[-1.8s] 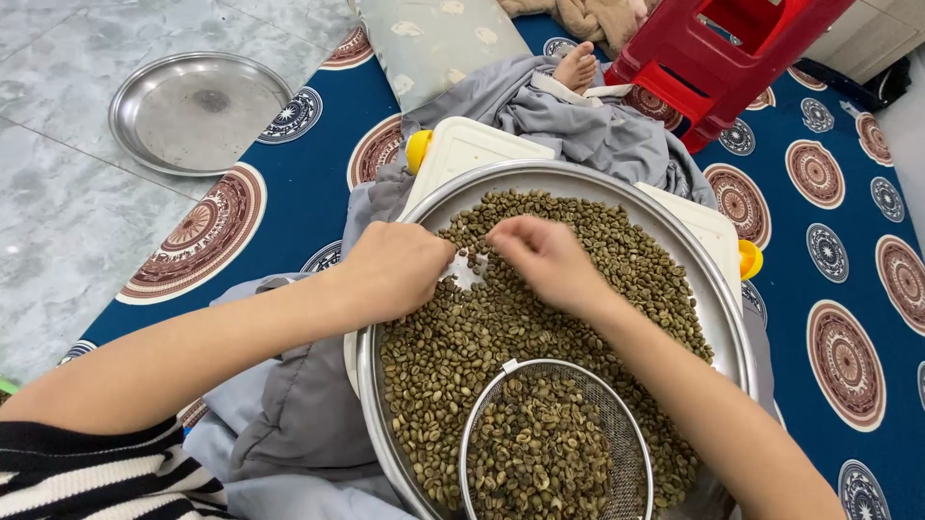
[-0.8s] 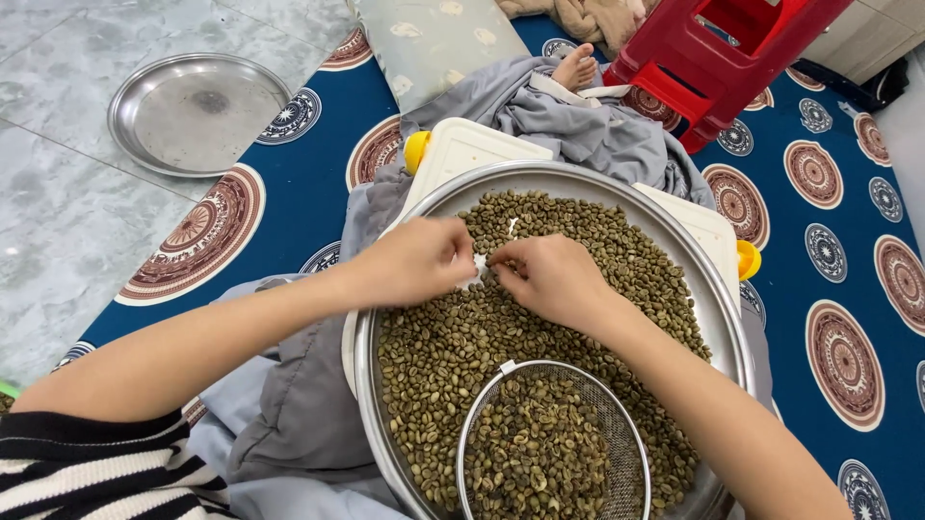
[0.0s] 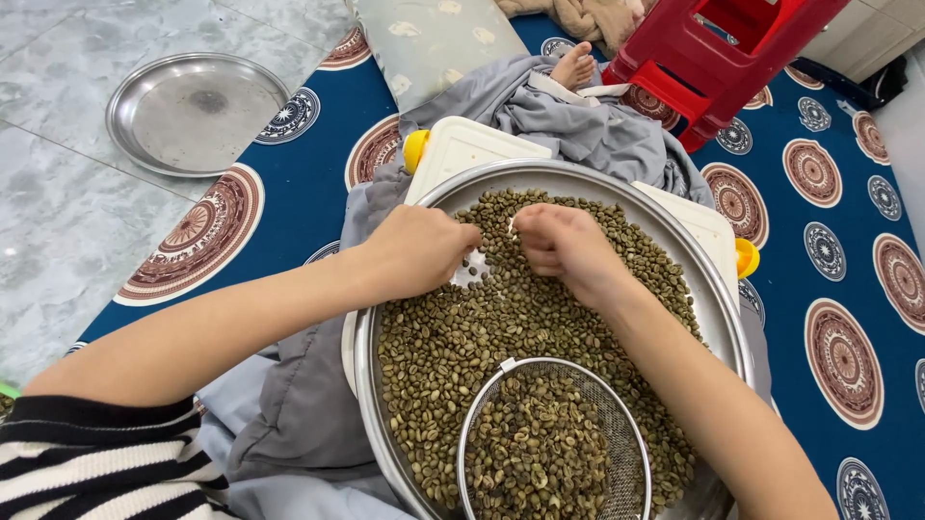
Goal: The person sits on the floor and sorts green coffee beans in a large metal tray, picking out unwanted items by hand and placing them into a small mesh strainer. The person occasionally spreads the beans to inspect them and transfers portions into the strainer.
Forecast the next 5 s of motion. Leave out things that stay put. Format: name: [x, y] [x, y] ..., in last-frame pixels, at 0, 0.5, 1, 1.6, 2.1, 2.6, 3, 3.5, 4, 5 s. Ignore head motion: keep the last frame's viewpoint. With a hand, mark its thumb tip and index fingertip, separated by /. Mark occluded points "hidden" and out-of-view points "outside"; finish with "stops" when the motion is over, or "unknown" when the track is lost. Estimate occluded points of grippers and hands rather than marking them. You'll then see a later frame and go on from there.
left hand: [461, 242]/[464, 243] [477, 215]/[476, 226] [483, 204]/[482, 223] [470, 220]/[467, 226] [472, 222]/[466, 231] [485, 227]/[489, 223] [499, 246]/[500, 248] [503, 201]/[508, 213] [493, 214]/[498, 236] [496, 189]/[496, 205]
right hand: [524, 219]/[513, 223] [529, 194]/[543, 223] [491, 238]/[487, 232] [514, 228]/[505, 219] [520, 233]/[511, 226] [517, 250]/[523, 242] [567, 220]/[557, 217] [529, 239]/[514, 225] [509, 240]/[510, 235] [531, 203]/[515, 213]

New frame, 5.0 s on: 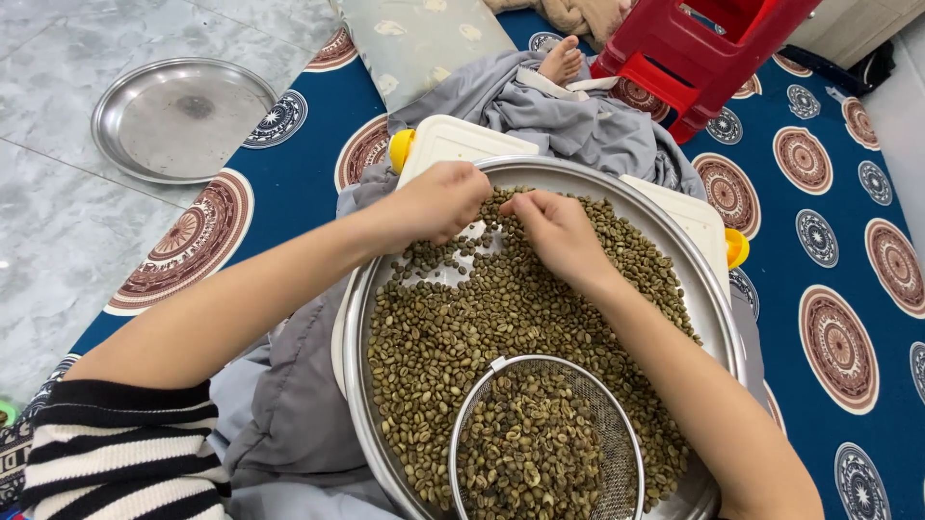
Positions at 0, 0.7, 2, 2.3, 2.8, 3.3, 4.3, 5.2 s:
green coffee beans: [517, 313] [519, 314] [556, 314] [556, 314] [556, 314] [543, 306] [556, 317] [538, 316]
left hand: [483, 185]/[484, 201] [461, 222]/[460, 228] [564, 408]/[579, 432] [573, 428]/[595, 449] [563, 425]/[638, 404] [572, 447]/[655, 413] [587, 277]/[628, 266] [557, 233]/[557, 232]
right hand: [519, 198]/[503, 209] [501, 232]/[489, 225] outside/[543, 479] outside/[553, 496] [679, 475]/[660, 436] [611, 324]/[647, 273] [600, 213]/[592, 195] [603, 250]/[595, 241]

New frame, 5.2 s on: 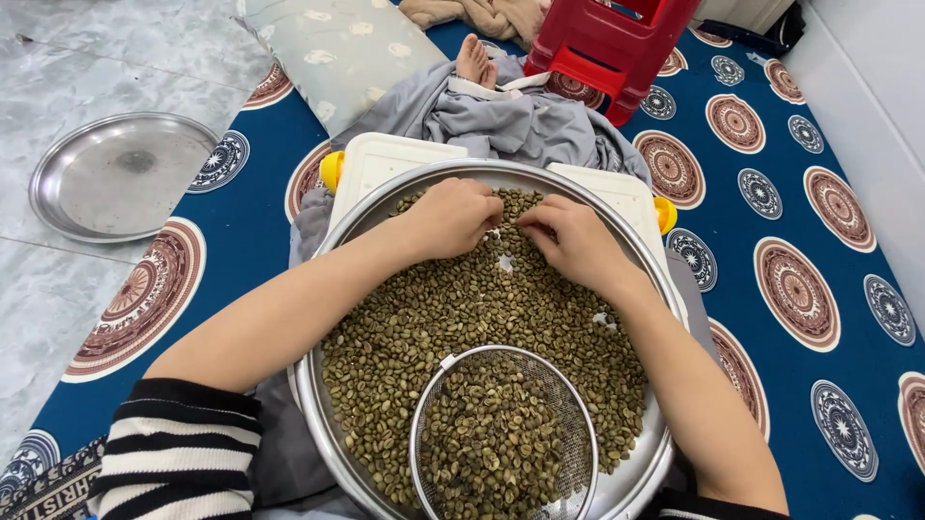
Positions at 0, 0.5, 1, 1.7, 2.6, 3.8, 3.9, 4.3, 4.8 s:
left hand: [486, 223]/[488, 222] [500, 226]/[499, 224] [488, 230]/[498, 218] [479, 194]/[494, 199] [492, 222]/[492, 222] [482, 197]/[482, 213] [482, 209]/[485, 230] [476, 254]/[467, 262] [485, 257]/[472, 258]
right hand: [530, 231]/[521, 225] [533, 231]/[524, 224] [544, 242]/[537, 235] [522, 247]/[526, 242] [513, 240]/[510, 233] [506, 255]/[493, 248] [506, 251]/[495, 245] [506, 262]/[500, 257] [501, 270]/[504, 268]

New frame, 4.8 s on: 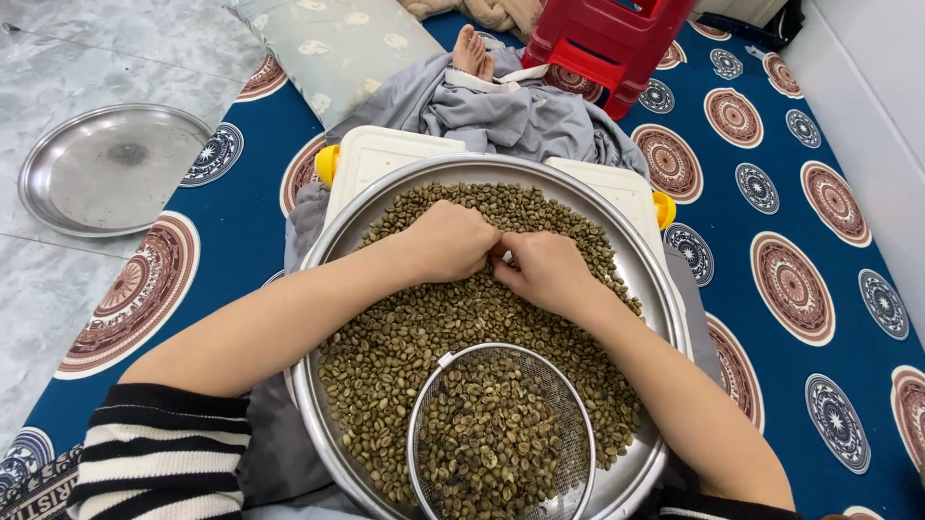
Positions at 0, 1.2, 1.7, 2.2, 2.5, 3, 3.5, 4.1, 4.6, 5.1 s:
left hand: [483, 249]/[470, 250] [481, 230]/[489, 236] [479, 249]/[477, 246] [493, 185]/[497, 191] [467, 158]/[469, 167] [474, 204]/[480, 214] [464, 242]/[471, 236] [457, 231]/[448, 233] [448, 235]/[442, 240] [472, 204]/[467, 215]
right hand: [499, 262]/[502, 260] [509, 241]/[500, 236] [512, 240]/[505, 238] [510, 247]/[501, 243] [498, 257]/[486, 253] [496, 258]/[490, 256] [526, 215]/[520, 219] [504, 239]/[488, 233] [498, 235]/[495, 234] [496, 235]/[489, 229]

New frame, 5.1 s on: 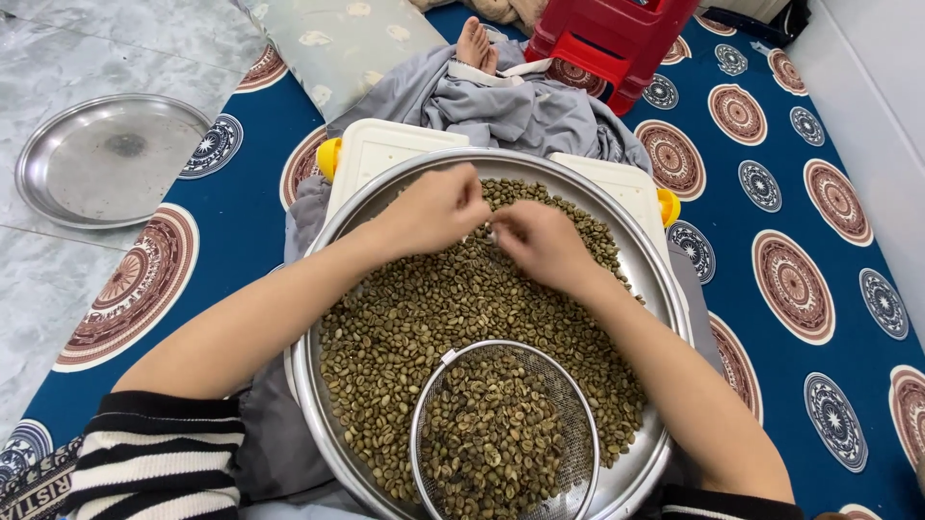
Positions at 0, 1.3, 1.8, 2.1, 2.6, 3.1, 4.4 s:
left hand: [479, 199]/[474, 209] [462, 187]/[485, 185] [470, 196]/[477, 212] [473, 190]/[477, 203] [476, 205]/[478, 221] [461, 271]/[457, 270] [452, 220]/[457, 231]
right hand: [502, 230]/[495, 224] [518, 247]/[509, 240] [524, 233]/[519, 228] [461, 288]/[457, 264] [512, 236]/[503, 229] [509, 251]/[498, 247] [516, 281]/[511, 279]

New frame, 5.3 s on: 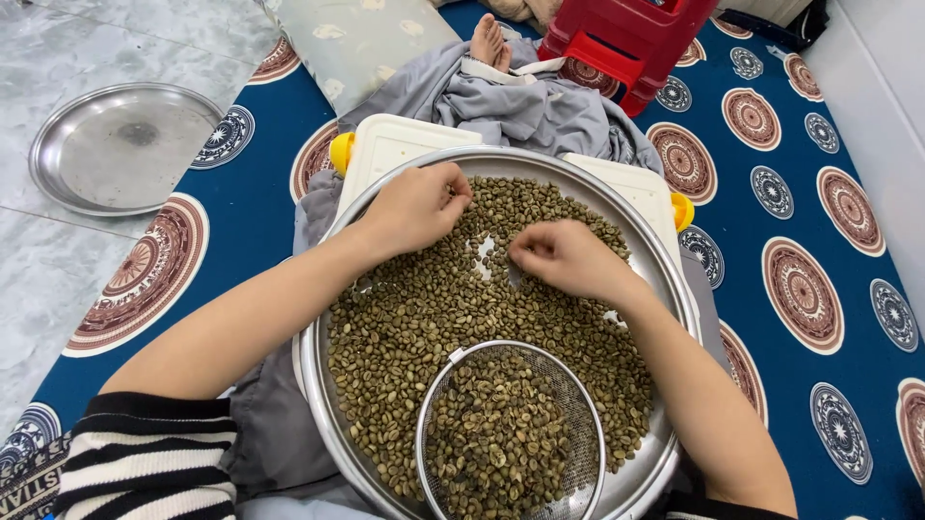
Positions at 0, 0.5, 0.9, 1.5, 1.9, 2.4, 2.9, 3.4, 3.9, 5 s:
left hand: [459, 201]/[461, 199] [492, 283]/[484, 266] [464, 214]/[460, 206] [470, 236]/[466, 236] [476, 232]/[478, 227] [483, 229]/[480, 219] [477, 206]/[480, 220] [465, 244]/[471, 244] [467, 200]/[470, 210] [420, 229]/[425, 227]
right hand: [524, 256]/[511, 257] [532, 232]/[530, 229] [517, 224]/[509, 216] [509, 251]/[497, 239] [504, 251]/[499, 247] [515, 238]/[504, 230] [525, 240]/[507, 237] [524, 224]/[519, 222] [536, 224]/[516, 221] [495, 244]/[471, 232]

